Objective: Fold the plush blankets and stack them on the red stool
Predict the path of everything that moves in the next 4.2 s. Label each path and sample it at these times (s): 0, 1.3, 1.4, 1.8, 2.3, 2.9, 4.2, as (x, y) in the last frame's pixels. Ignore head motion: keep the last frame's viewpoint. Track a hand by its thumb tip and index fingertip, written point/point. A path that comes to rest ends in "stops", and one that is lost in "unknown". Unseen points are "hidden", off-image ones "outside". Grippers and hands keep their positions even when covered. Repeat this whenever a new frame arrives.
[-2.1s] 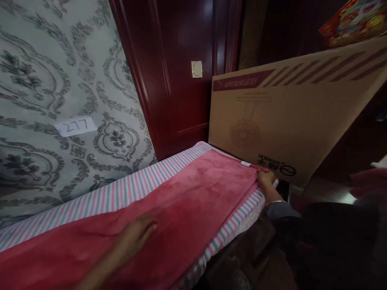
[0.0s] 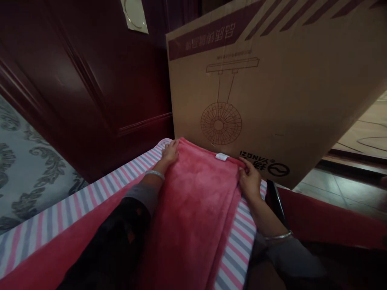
left hand: (179, 151)/(181, 144) outside outside outside outside unknown
right hand: (240, 168)/(238, 158) (246, 181)/(241, 179) (243, 181)/(240, 181) (238, 181)/(238, 181) unknown

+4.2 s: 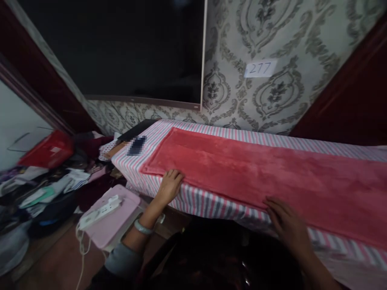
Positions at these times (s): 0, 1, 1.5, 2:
left hand: (181, 181)/(185, 177) (148, 173)/(154, 169) (152, 160)/(149, 163) (148, 160)/(145, 163)

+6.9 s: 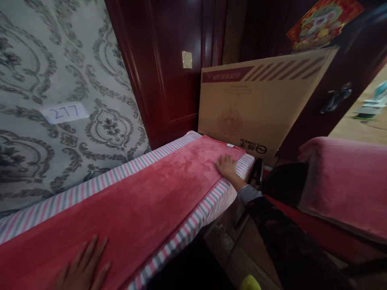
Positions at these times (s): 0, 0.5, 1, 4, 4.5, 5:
coral pink plush blanket: (130, 208) (130, 208) (130, 208) (158, 215) (158, 216) (163, 207)
left hand: (105, 267)/(106, 239) (108, 255)/(109, 237) (139, 252)/(142, 232) (123, 281)/(132, 263) (116, 264)/(123, 251) (130, 286)/(142, 248)
right hand: (214, 163)/(219, 157) (198, 179)/(200, 169) (188, 196)/(188, 183) unknown

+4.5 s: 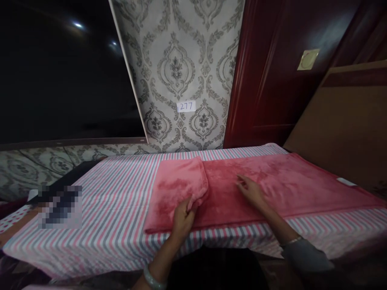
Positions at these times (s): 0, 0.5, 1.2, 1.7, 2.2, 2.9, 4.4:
left hand: (196, 204)/(199, 201) (197, 225)/(209, 209) (181, 190)/(179, 177) (180, 192)/(179, 180) (176, 187)/(174, 177) (177, 190)/(176, 180) (174, 224)/(178, 213)
right hand: (236, 184)/(234, 177) (201, 174)/(199, 162) (207, 202)/(209, 181) (197, 192)/(199, 175) (195, 190)/(193, 181) (190, 172)/(193, 165) (219, 220)/(212, 205)

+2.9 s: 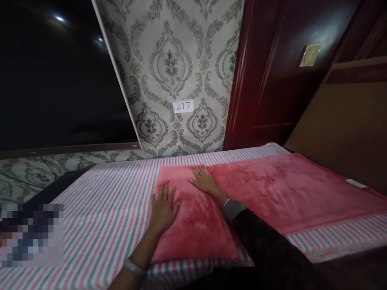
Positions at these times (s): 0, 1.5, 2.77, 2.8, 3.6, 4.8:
coral pink plush blanket: (242, 200) (242, 200) (244, 200) (245, 200) (244, 199) (250, 201)
left hand: (177, 201)/(174, 189) (177, 250)/(180, 232) (164, 247)/(169, 238) (164, 246)/(168, 237) (152, 249)/(160, 247) (189, 228)/(186, 206)
right hand: (190, 179)/(193, 170) (229, 239)/(219, 219) (230, 251)/(222, 240) (229, 252)/(222, 238) (229, 235)/(219, 231) (195, 228)/(197, 201)

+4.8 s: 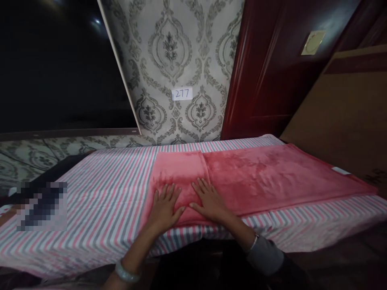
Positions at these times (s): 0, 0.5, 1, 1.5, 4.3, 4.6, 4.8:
coral pink plush blanket: (239, 182) (239, 182) (239, 182) (239, 182) (220, 176) stops
left hand: (182, 204)/(180, 186) (182, 206)/(180, 189) (183, 207)/(180, 189) (182, 194)/(179, 176) (222, 172)/(222, 163) (222, 164)/(221, 159) (213, 154)/(214, 153)

